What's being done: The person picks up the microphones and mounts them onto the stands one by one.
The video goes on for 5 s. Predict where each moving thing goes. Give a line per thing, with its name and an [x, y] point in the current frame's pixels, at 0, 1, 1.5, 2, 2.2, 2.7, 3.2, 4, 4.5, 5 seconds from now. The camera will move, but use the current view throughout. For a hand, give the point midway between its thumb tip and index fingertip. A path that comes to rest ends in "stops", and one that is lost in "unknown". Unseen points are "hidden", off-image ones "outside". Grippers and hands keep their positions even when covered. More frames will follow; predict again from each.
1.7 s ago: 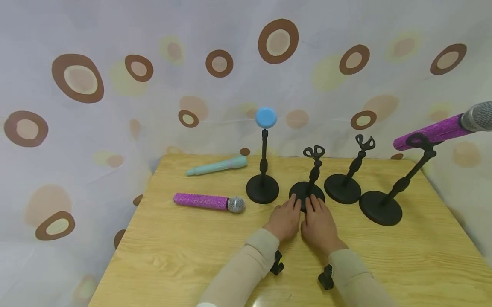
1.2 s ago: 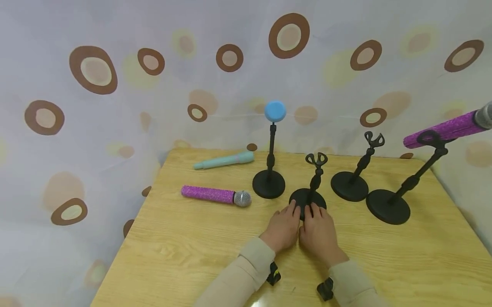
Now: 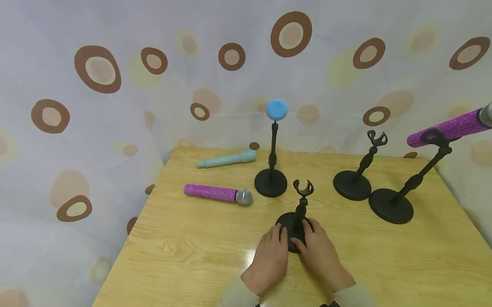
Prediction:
black microphone stand: [300, 217] [295, 222] [295, 222] [295, 222] [295, 222] [295, 221] [294, 221] [288, 233] [292, 226] [293, 224]
purple glitter microphone: [218, 194] [218, 194] [222, 199] [232, 195] [239, 192] [258, 181] [282, 174] [300, 192] stops
left hand: [289, 235] [229, 185] [234, 197] [243, 194] [249, 190] [265, 182] [289, 174] [307, 186] stops
right hand: [302, 226] [296, 233] stops

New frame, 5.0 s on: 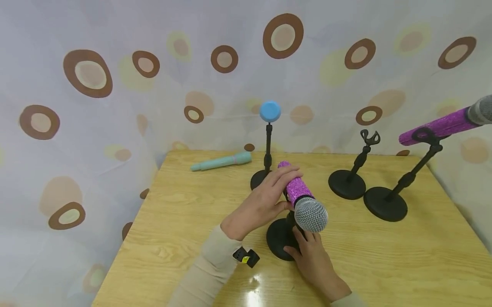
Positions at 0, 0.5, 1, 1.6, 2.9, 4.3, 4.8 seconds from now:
left hand: [301, 189] [301, 189] [300, 189] [300, 191] [299, 192] [297, 204] [305, 212]
right hand: [293, 234] [309, 198] [297, 192] [297, 194] unknown

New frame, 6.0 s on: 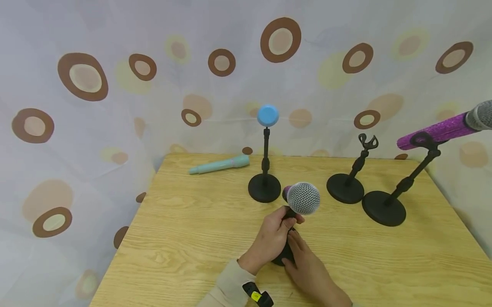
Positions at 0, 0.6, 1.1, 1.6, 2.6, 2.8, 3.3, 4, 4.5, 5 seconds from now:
right hand: [289, 243] [288, 244] [287, 245] [287, 244] [288, 244] [287, 243] [288, 244] [291, 221] [293, 222] [289, 235]

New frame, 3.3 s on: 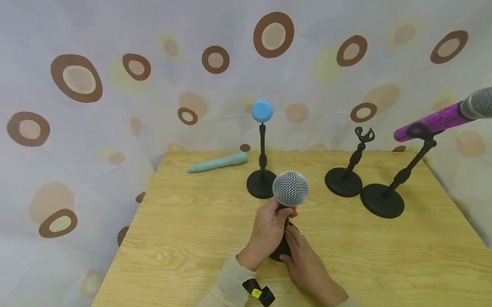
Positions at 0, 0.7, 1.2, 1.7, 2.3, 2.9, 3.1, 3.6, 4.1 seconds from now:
black microphone stand: [285, 230] [287, 229] [289, 228] [290, 231] [291, 230] [291, 228] [291, 228] [292, 229] [292, 215]
purple glitter microphone: [289, 188] [292, 188] [292, 185] [299, 194] [295, 191] [298, 179] [299, 178] [303, 176] [305, 178]
left hand: [299, 205] [301, 205] [302, 206] [306, 214] [306, 208] [307, 204] [307, 204] [308, 205] [301, 222]
right hand: [287, 239] [289, 216] [291, 217] [288, 230] stops

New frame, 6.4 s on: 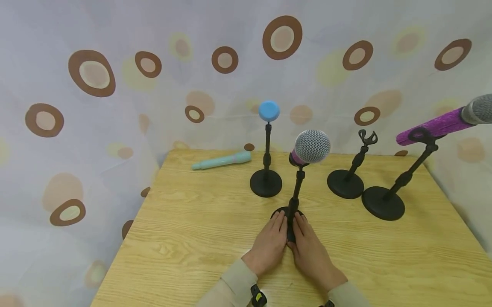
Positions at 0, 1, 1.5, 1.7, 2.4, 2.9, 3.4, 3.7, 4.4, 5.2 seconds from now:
black microphone stand: [294, 203] [296, 188] [300, 178] [301, 174] [305, 162] [306, 153] [305, 150] stops
purple glitter microphone: [307, 150] [310, 133] [315, 122] [316, 117] [320, 106] [320, 99] stops
black microphone stand: [355, 165] [355, 165] [355, 165] [355, 165] [355, 165] [355, 165] [356, 164] [356, 163] [355, 166] [347, 180]
left hand: [289, 224] [293, 210] [297, 202] [299, 198] [302, 184] [301, 177] [304, 178] [331, 182] [335, 188] [328, 203]
right hand: [295, 226] [297, 212] [301, 204] [303, 199] [307, 187] [309, 181] [336, 184] [342, 186] [342, 191] [336, 205]

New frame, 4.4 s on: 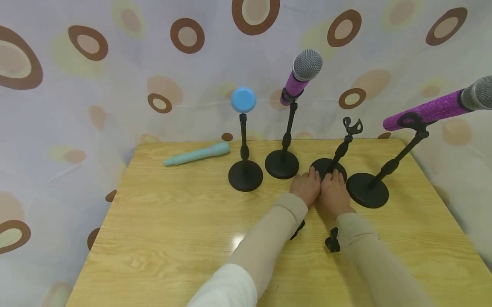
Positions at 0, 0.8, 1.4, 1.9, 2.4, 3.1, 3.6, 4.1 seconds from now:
black microphone stand: [340, 153] [332, 170] [327, 195] [322, 209] [315, 216] [280, 222] stops
left hand: [320, 178] [313, 194] [307, 217] [302, 230] [295, 240] [278, 238] stops
right hand: [327, 180] [321, 196] [321, 220] [318, 233] [311, 241] [284, 248] [284, 233] [283, 234]

